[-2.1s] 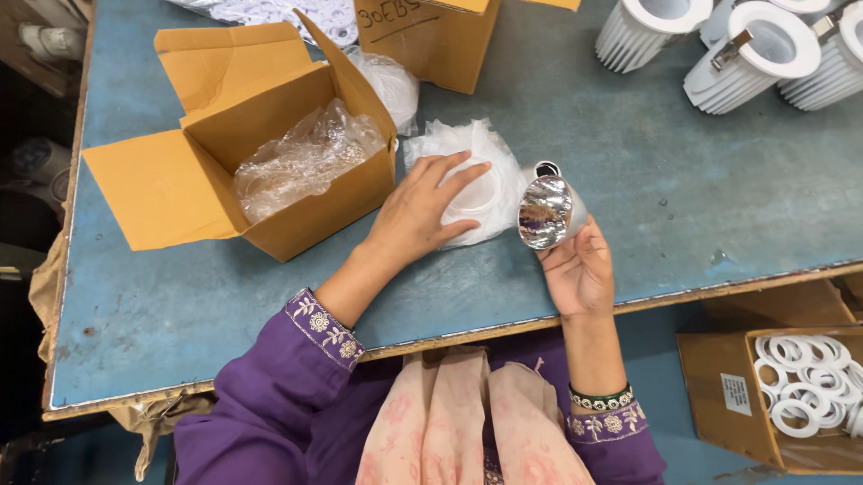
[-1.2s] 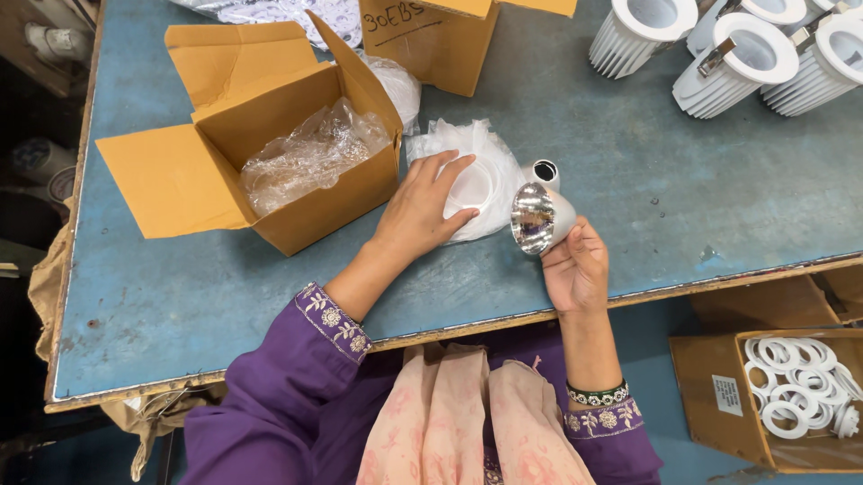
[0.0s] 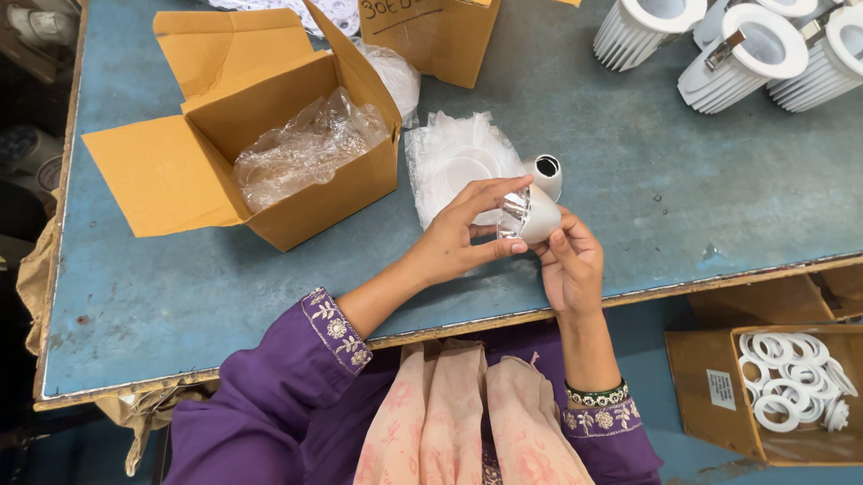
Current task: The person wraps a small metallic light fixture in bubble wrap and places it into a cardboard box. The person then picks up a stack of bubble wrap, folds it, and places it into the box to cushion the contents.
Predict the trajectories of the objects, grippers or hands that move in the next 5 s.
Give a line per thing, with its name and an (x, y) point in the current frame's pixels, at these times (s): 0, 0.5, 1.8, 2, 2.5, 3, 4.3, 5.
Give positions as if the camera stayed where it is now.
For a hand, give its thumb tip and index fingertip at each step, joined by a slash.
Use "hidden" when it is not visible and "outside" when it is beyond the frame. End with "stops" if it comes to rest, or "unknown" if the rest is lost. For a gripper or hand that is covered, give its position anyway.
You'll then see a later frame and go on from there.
silver cone reflector: (531, 216) (541, 221) (530, 222) (530, 223) (524, 226) (549, 231) (512, 230) (517, 231)
clear round lens: (508, 216) (514, 219) (513, 222) (513, 222) (512, 225) (549, 242) (513, 245) (515, 245)
left hand: (521, 253)/(527, 180) (519, 259)/(527, 181) (524, 272)/(535, 195) (523, 273)/(535, 195) (519, 271)/(537, 201) (524, 259)/(517, 184) (522, 254)/(532, 217) (524, 251)/(533, 216)
right hand: (559, 231)/(547, 228) (574, 230)/(562, 227) (564, 232)/(553, 230) (564, 231)/(552, 228) (562, 231)/(552, 219) (545, 247)/(563, 201) (517, 254)/(532, 217) (515, 258)/(532, 204)

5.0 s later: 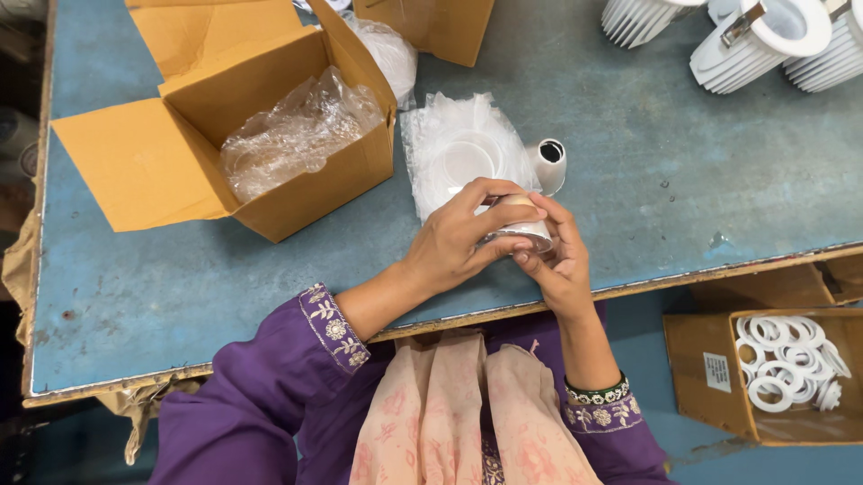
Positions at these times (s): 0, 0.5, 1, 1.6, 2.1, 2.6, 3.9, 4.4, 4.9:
silver cone reflector: (519, 225) outside hidden hidden outside outside hidden hidden hidden
silver cone reflector: (546, 163) (546, 163) (546, 163) (552, 160) (542, 163) (542, 163) (559, 159) (554, 206) (541, 209)
clear round lens: (518, 240) outside hidden hidden hidden hidden hidden hidden hidden
clear round lens: hidden (468, 168) (468, 168) (468, 168) (468, 168) (468, 168) (473, 172) (509, 198) (515, 200)
left hand: (528, 247)/(538, 211) (491, 185)/(473, 120) (491, 192)/(477, 126) (488, 205)/(475, 132) (494, 200)/(488, 134) (490, 194)/(488, 134) (499, 217)/(490, 131) (516, 239)/(526, 160) (516, 237)/(528, 167)
right hand: (517, 252)/(536, 196) outside outside (549, 163)/(568, 140) outside outside (566, 169)/(586, 164) (577, 235)/(578, 223) (547, 241)/(552, 232)

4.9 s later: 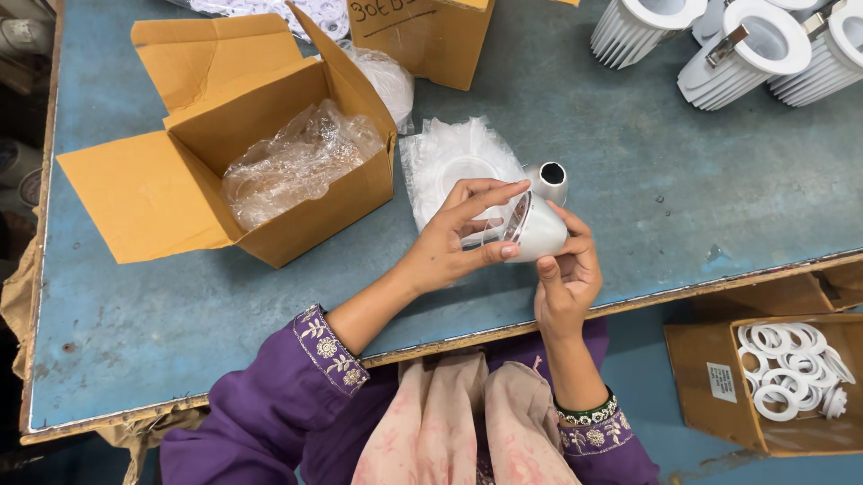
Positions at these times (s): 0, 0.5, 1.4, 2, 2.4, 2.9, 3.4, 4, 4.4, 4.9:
silver cone reflector: (537, 228) (535, 228) (518, 237) (543, 251) (535, 253) (534, 238) (519, 245) stops
clear round lens: (511, 221) (511, 224) (506, 237) (542, 256) (533, 260) (529, 238) (510, 244) stops
left hand: (514, 256)/(522, 188) (517, 258)/(527, 191) (517, 281)/(531, 220) (528, 273)/(528, 220) (521, 268)/(526, 220) (514, 255)/(496, 198) (508, 285)/(535, 223) (504, 287)/(530, 224) (508, 287)/(530, 220) (509, 284)/(532, 215)
right hand: (544, 258)/(549, 249) (540, 260)/(547, 251) (540, 267)/(562, 229) (552, 260)/(559, 222) (554, 261)/(556, 222) (533, 271)/(554, 206) (521, 271)/(532, 207) (520, 281)/(528, 210) (522, 277)/(528, 210) (526, 274)/(533, 207)

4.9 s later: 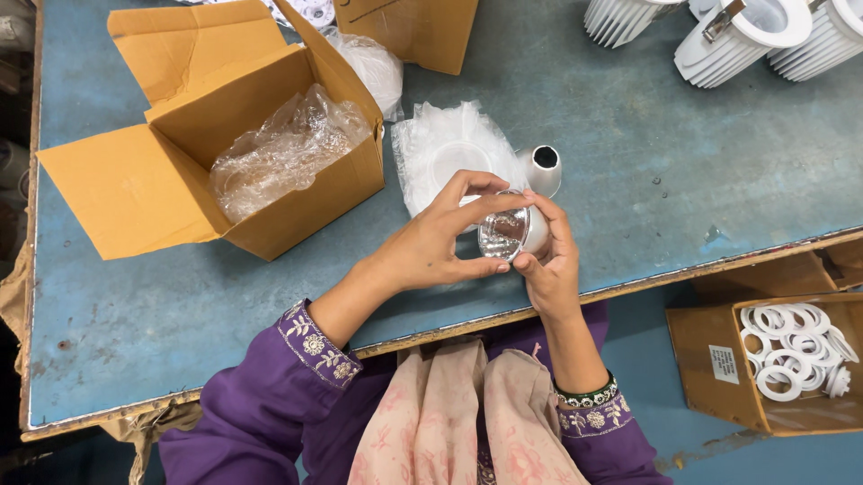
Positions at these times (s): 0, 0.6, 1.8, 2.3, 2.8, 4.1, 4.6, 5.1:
silver cone reflector: (512, 230) (513, 232) (524, 256) (534, 262) (496, 216) (527, 48) outside hidden
clear round lens: (502, 230) (503, 232) (521, 259) (532, 265) (495, 234) (516, 68) outside hidden
left hand: (505, 272)/(527, 201) (504, 274)/(527, 205) (506, 265)/(511, 227) (515, 274)/(514, 233) (500, 235)/(507, 196) (533, 68)/(521, 9) outside (540, 128)/(550, 97)
right hand: (522, 262)/(530, 193) (522, 263)/(529, 196) (537, 258)/(531, 228) (547, 249)/(542, 233) (518, 240)/(525, 221) (515, 239)/(507, 224) (545, 326)/(536, 328) (575, 430)/(578, 432)

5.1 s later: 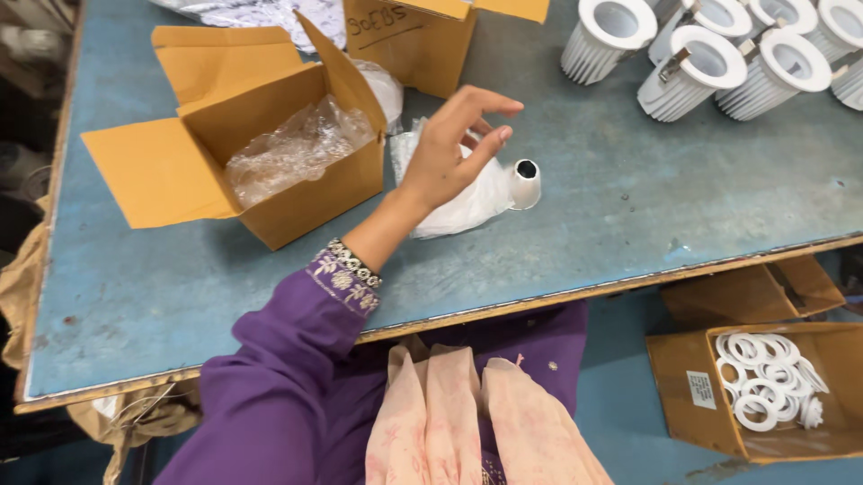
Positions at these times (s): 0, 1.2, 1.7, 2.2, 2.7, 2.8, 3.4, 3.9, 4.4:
silver cone reflector: (523, 183) (523, 183) (523, 176) (531, 188) (503, 206) (501, 210) (501, 213) (501, 216) (489, 217)
clear round lens: (447, 175) (447, 175) (444, 179) (459, 177) (481, 198) (480, 200) (484, 203) (486, 206) (490, 216)
left hand: (510, 132)/(518, 106) (464, 212)/(463, 147) (455, 209)/(454, 152) (475, 217)/(475, 148) (480, 240)/(487, 170) (481, 242)/(489, 173) (485, 252)/(496, 179) (486, 254)/(497, 180) (484, 252)/(508, 201)
right hand: (550, 430)/(553, 433) (573, 405)/(567, 390) (516, 188)/(530, 168) (550, 208)/(545, 204) (512, 232)/(512, 224) (509, 236)/(512, 226) (512, 241)/(513, 228) (513, 242)/(514, 231) (501, 243)/(514, 197)

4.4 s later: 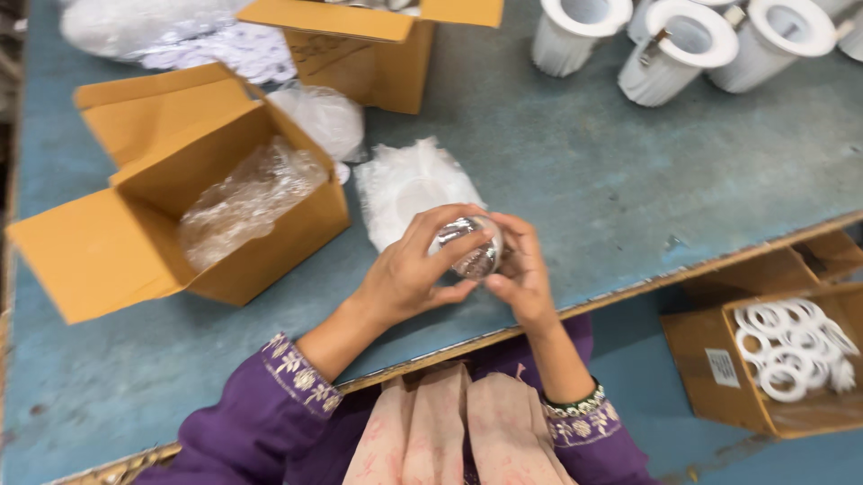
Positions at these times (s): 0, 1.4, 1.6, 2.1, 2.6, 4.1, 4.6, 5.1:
silver cone reflector: (469, 247) (453, 242) (459, 243) (456, 257) (461, 262) (494, 240) (469, 45) outside
clear round lens: (468, 251) (456, 255) (460, 256) (458, 265) (461, 266) (493, 242) (481, 57) hidden
left hand: (469, 286)/(485, 233) (461, 258)/(457, 214) (466, 267)/(468, 229) (465, 269)/(463, 229) (465, 261)/(463, 228) (465, 260)/(463, 213) (450, 117)/(421, 37) outside
right hand: (486, 272)/(496, 218) (492, 253)/(497, 240) (479, 263)/(483, 228) (476, 267)/(476, 226) (479, 268)/(479, 229) (509, 245)/(491, 224) (511, 235)/(495, 215) (500, 238)/(486, 224)

